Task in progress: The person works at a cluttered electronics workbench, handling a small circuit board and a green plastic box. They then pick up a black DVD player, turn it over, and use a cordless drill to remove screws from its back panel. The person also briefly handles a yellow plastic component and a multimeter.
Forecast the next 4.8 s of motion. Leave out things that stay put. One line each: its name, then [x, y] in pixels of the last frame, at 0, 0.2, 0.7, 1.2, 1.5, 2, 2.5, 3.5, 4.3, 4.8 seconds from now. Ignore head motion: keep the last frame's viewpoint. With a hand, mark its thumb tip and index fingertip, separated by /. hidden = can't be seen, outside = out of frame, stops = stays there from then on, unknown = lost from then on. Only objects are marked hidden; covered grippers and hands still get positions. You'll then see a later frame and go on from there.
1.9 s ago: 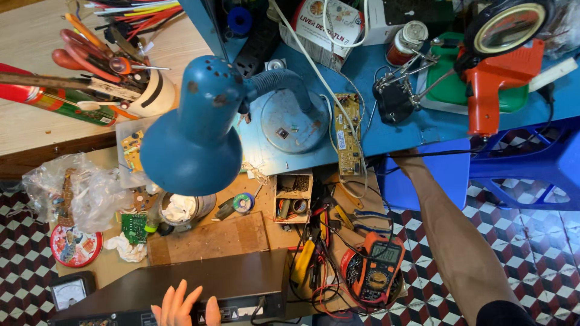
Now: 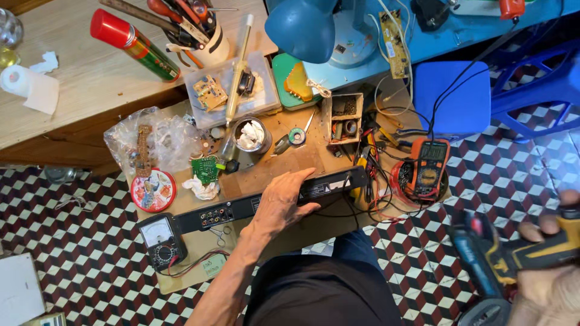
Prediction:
yellow and black cordless drill: [548, 246] [505, 256] [437, 256] [443, 251] [440, 248] [439, 220] [421, 192] [417, 181] [425, 188] [454, 219]
left hand: [315, 208]/[310, 168] [302, 206]/[294, 170] [343, 203]/[335, 170] [354, 192]/[341, 172] [353, 191]/[341, 172] [353, 193]/[342, 172] [350, 193]/[340, 171] [351, 191]/[343, 171] [355, 185]/[352, 177] [355, 184]/[351, 179]
right hand: [566, 239]/[562, 221] [481, 268]/[493, 237] [406, 262]/[412, 255] [411, 258]/[414, 248] [408, 255]/[414, 243] [409, 243]/[423, 217] [393, 220]/[408, 201] [386, 215]/[398, 195] [390, 214]/[402, 181] [412, 238]/[431, 221]

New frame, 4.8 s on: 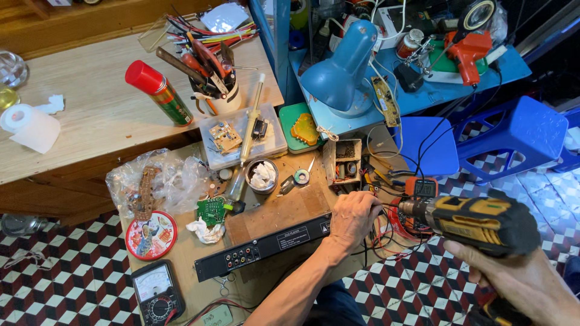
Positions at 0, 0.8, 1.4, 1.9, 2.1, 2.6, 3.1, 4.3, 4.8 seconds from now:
black DVD player: [285, 239] [293, 238] [293, 238] [293, 238] [293, 238] [293, 238] [293, 238] [299, 237] [298, 239]
yellow and black cordless drill: [478, 228] [473, 268] [468, 247] [472, 202] [473, 194] [473, 184] [471, 195] [426, 257] [390, 195]
left hand: [380, 208]/[377, 204] [345, 179]/[349, 172] [340, 175]/[343, 168] [324, 125]/[320, 124] [323, 119]/[318, 117] [323, 124]/[320, 118] [256, 166]/[252, 157] [339, 233]/[328, 214] [341, 234]/[331, 214]
right hand: [448, 250]/[456, 235] [446, 266]/[443, 250] [446, 249]/[444, 230] [449, 220]/[446, 202] [454, 200]/[448, 193] [459, 190]/[451, 185] [453, 200]/[446, 192] [397, 274]/[402, 261] [387, 228]/[381, 208]

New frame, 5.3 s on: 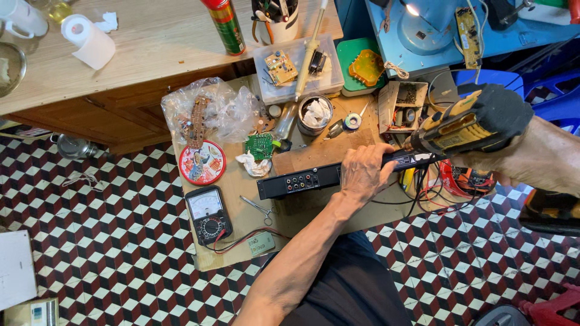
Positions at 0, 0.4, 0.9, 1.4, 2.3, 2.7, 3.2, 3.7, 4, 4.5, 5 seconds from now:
yellow and black cordless drill: [476, 129] [469, 130] [483, 141] [493, 180] [402, 182] [402, 180] [400, 181] [357, 163] [355, 161] [364, 171] [489, 183]
left hand: [396, 166]/[390, 150] [395, 163]/[387, 151] [397, 155]/[390, 152] [325, 146]/[321, 141] [314, 179]/[310, 171] [314, 178]/[310, 171] [315, 178]/[311, 171] [318, 178]/[316, 172] [318, 173]/[317, 167] [315, 174]/[315, 168] [345, 117]/[344, 112]
right hand: [455, 167]/[444, 142] [444, 168]/[442, 141] [461, 178]/[456, 144] [450, 209]/[459, 189] [381, 208]/[386, 191] [377, 207]/[383, 194] [376, 210]/[377, 186] [358, 186]/[358, 160] [349, 197]/[355, 161] [354, 203]/[365, 170] [463, 192]/[457, 184]

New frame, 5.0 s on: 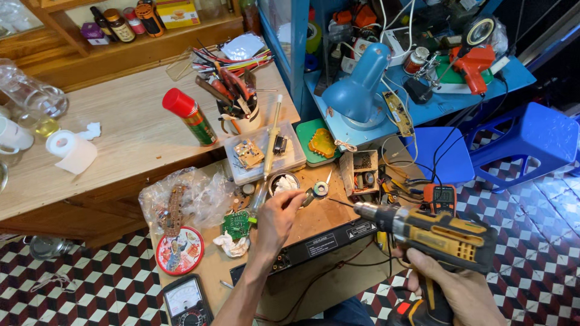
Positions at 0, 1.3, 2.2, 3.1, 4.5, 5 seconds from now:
yellow and black cordless drill: [435, 243] [445, 227] [387, 268] [385, 276] [457, 176] [458, 187]
left hand: [300, 197]/[300, 191] [307, 169]/[311, 175] [287, 205]/[296, 208] [290, 208]/[310, 207] [316, 177]/[310, 176] [326, 149]/[302, 141]
right hand: [414, 255]/[411, 245] [429, 240]/[421, 225] [374, 275]/[369, 261] [384, 274]/[367, 266] [458, 179]/[438, 176] unknown

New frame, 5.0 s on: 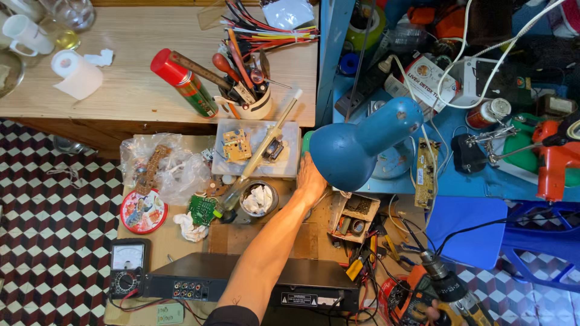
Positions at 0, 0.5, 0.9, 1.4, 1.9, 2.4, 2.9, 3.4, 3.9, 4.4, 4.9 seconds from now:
yellow and black cordless drill: [458, 298] [454, 308] [446, 298] [402, 296] [398, 291] [392, 291] stops
yellow-orange plastic component: [318, 176] [313, 184] [308, 191] [296, 217] [298, 220] [300, 223] [300, 223] [295, 221] stops
left hand: [331, 171]/[311, 150] [326, 167]/[315, 160] [300, 193]/[299, 183] [290, 213]/[287, 196] [289, 216]/[291, 200] [293, 220]/[292, 203] stops

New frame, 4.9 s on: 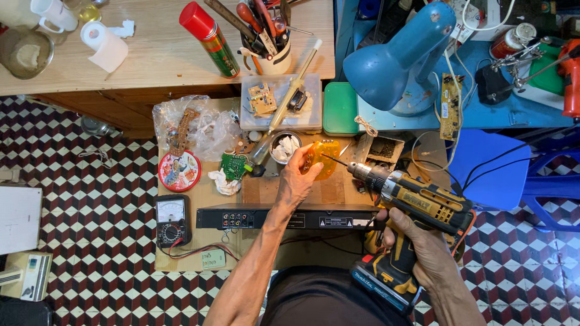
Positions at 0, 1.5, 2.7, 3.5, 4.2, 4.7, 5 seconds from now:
yellow and black cordless drill: [417, 206] [416, 205] [473, 226] [476, 229] [471, 238] [484, 276] [497, 251]
yellow-orange plastic component: [320, 158] [325, 169] [339, 157] [354, 143] [322, 131] [332, 109] [338, 95]
left hand: [320, 164]/[314, 146] [321, 168]/[320, 151] [329, 140]/[333, 137] [336, 132]/[341, 131] [313, 126]/[310, 123] [333, 103]/[322, 96] [291, 106]/[288, 95]
right hand: [394, 213]/[390, 204] [388, 224]/[385, 218] [442, 227]/[439, 213] [447, 231]/[445, 219] [439, 260]/[445, 235] [433, 270]/[433, 258] [464, 264]/[464, 243]

